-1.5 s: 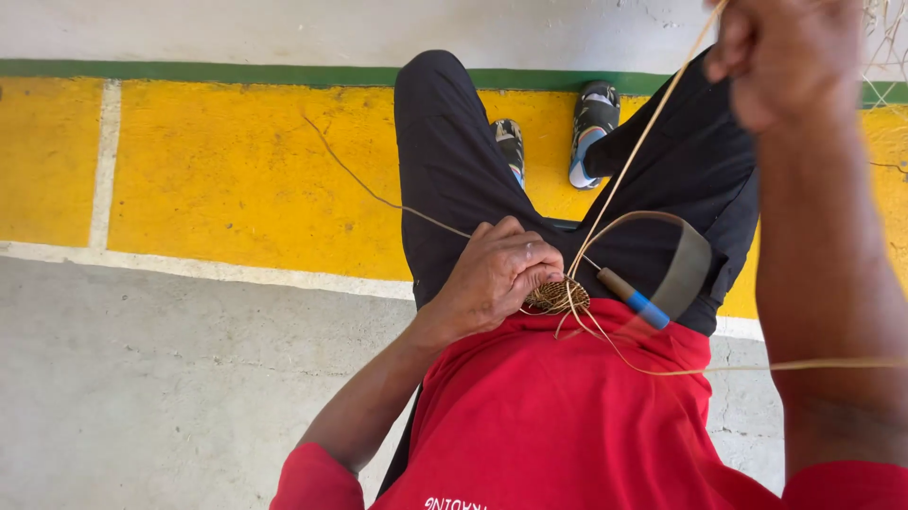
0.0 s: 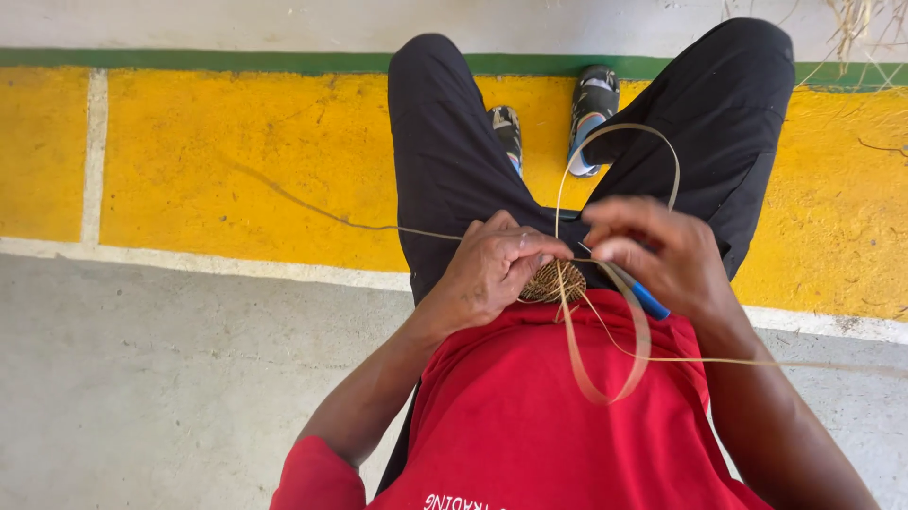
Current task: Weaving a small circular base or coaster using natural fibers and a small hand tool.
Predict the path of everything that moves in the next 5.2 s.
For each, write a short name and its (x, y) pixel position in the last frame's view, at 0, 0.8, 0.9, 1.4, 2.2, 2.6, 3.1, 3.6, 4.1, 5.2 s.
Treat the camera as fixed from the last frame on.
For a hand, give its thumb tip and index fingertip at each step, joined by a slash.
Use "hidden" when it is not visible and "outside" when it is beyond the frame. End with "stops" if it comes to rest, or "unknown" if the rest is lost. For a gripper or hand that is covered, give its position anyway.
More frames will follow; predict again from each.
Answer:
round woven fiber coaster: (552, 282) (558, 283) (559, 284) (566, 292) (525, 266) (522, 198) (510, 183) (480, 112) (472, 76) (494, 159)
small knife with wrapped handle: hidden hidden hidden hidden hidden hidden outside (556, 50) (485, 71) outside
pale weaving fiber strand: (638, 312) (626, 360) (660, 307) (613, 132) (443, 148) (394, 150) (374, 161) (371, 193) (337, 140) (362, 127)
long tan fiber tail: (738, 361) (740, 363) (743, 361) (749, 355) (667, 326) (680, 141) (641, 71) outside outside outside
left hand: (552, 259)/(568, 254) (555, 263)/(572, 259) (557, 267)/(573, 263) (561, 278)/(582, 276) (521, 242)/(521, 230) (504, 171)/(500, 162) (489, 160)/(489, 157) (458, 107)/(453, 109) (472, 88)/(455, 76) (476, 146)/(473, 139)
right hand: (597, 244)/(590, 222) (575, 231)/(567, 232) (586, 231)/(568, 224) outside/(695, 25) (630, 168)/(632, 157) outside outside (567, 62)/(563, 56) (492, 97)/(495, 67) outside

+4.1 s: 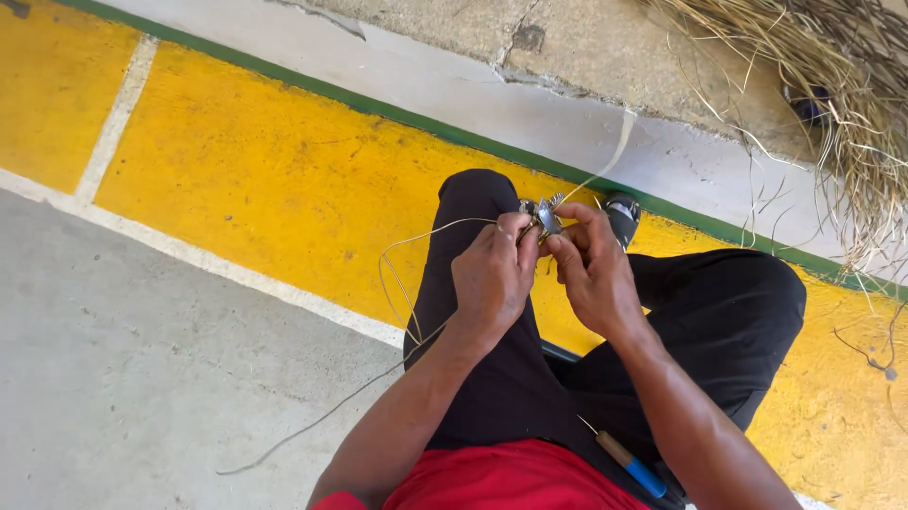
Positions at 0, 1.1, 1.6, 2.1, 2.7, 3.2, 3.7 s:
round woven fiber coaster: (541, 224) (541, 305) (524, 320) (543, 363) (546, 422) (548, 417) (571, 416)
small knife with wrapped handle: (553, 224) (715, 136) (634, 262) (632, 453) outside stops
pale weaving fiber strand: (397, 245) (424, 238) (422, 252) (455, 263) (469, 305) (511, 274) (578, 215)
long tan fiber tail: (613, 156) (717, 43) hidden hidden hidden hidden hidden
left hand: (536, 233)/(525, 220) (528, 289)/(525, 277) (516, 301)/(502, 294) (545, 340)/(533, 329) (534, 437)/(534, 416) (532, 425)/(536, 410) (577, 404)/(573, 394)
right hand: (551, 242)/(560, 214) (706, 92)/(703, 85) (634, 279)/(625, 247) (611, 471)/(621, 440) (570, 444)/(582, 429) (570, 441)/(581, 419) (592, 367)/(601, 380)

